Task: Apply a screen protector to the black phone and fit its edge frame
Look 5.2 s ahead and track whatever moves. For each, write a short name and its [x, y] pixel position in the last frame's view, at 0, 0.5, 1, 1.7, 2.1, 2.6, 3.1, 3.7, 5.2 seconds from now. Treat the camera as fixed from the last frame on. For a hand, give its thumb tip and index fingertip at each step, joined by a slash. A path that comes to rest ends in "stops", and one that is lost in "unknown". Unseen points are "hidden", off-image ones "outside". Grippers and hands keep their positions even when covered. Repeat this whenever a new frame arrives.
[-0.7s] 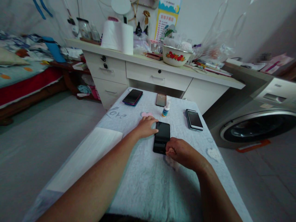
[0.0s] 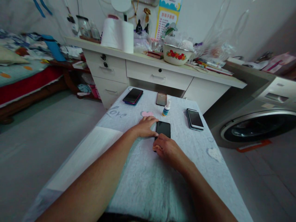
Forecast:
small orange wiping cloth: [158, 149] [169, 150] [166, 150] [168, 151] [171, 146] [172, 141] [173, 143] [172, 129] [169, 142]
right hand: [157, 148]/[155, 151] [169, 151]/[168, 154] [166, 150]/[164, 153] [169, 151]/[167, 155] [170, 148]/[169, 149] [170, 140]/[169, 142] [170, 144]/[169, 144] [170, 128]/[169, 128] [168, 143]/[168, 145]

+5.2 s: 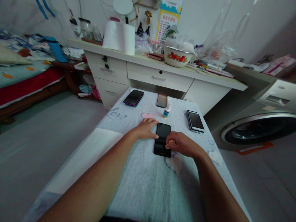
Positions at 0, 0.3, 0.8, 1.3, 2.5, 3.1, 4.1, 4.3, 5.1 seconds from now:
small orange wiping cloth: [170, 144] [170, 133] [170, 127] [170, 132] [164, 126] [173, 128] [162, 126] stops
right hand: [169, 146]/[168, 148] [168, 133]/[167, 134] [168, 127]/[168, 127] [167, 132]/[167, 133] [163, 124]/[162, 125] [171, 127]/[170, 127] [162, 124]/[160, 125] stops

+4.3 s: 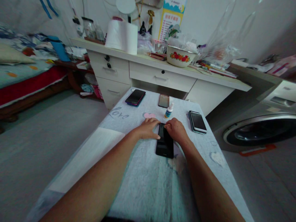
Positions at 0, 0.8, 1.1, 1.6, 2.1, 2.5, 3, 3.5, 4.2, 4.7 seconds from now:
small orange wiping cloth: [167, 126] [166, 126] [164, 126] [162, 125] [165, 125] [167, 125] [165, 124] [162, 125] [165, 124] [165, 124]
right hand: [167, 125]/[166, 127] [165, 124]/[164, 126] [164, 124]/[162, 126] [161, 124]/[159, 124] [165, 123]/[163, 125] [167, 123]/[165, 126] [164, 123]/[162, 124] [161, 124]/[159, 126] [164, 122]/[162, 124] [165, 123]/[163, 125]

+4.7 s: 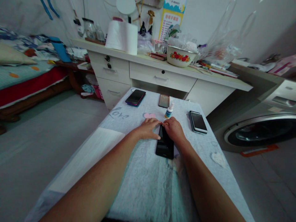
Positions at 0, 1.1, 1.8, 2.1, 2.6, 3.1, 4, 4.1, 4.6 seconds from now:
small orange wiping cloth: [166, 125] [171, 127] [167, 131] [166, 134] [165, 134] [166, 131] stops
right hand: [165, 123]/[163, 125] [170, 126]/[168, 127] [166, 130]/[164, 131] [165, 134]/[163, 135] [163, 135]/[162, 136] [164, 131]/[162, 133] [162, 133]/[161, 135] [163, 132]/[161, 134] [164, 131]/[162, 133]

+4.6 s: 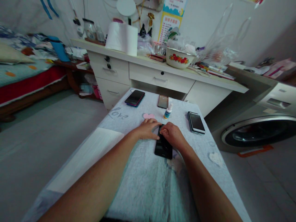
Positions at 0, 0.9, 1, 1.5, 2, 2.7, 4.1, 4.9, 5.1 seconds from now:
right hand: [163, 131]/[161, 133] [161, 134]/[160, 136] [162, 132]/[161, 133] [167, 127]/[166, 128] [166, 133]/[165, 134] [165, 131]/[164, 132] [162, 128]/[160, 130] [164, 128]/[163, 129] [164, 128]/[163, 129]

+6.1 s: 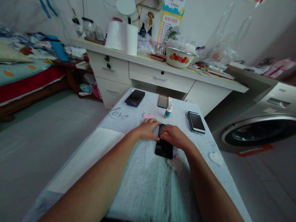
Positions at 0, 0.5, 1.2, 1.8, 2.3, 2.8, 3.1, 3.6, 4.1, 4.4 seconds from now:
small orange wiping cloth: [164, 136] [166, 131] [163, 134] [163, 128] [162, 132] [163, 128] [164, 125] [166, 121] [164, 126] [163, 128]
right hand: [163, 135]/[162, 137] [164, 130]/[163, 131] [162, 133]/[161, 135] [162, 127]/[161, 128] [160, 133]/[159, 136] [162, 127]/[161, 129] [163, 124]/[162, 126] [165, 121]/[164, 121] [163, 125]/[161, 128] [162, 127]/[160, 128]

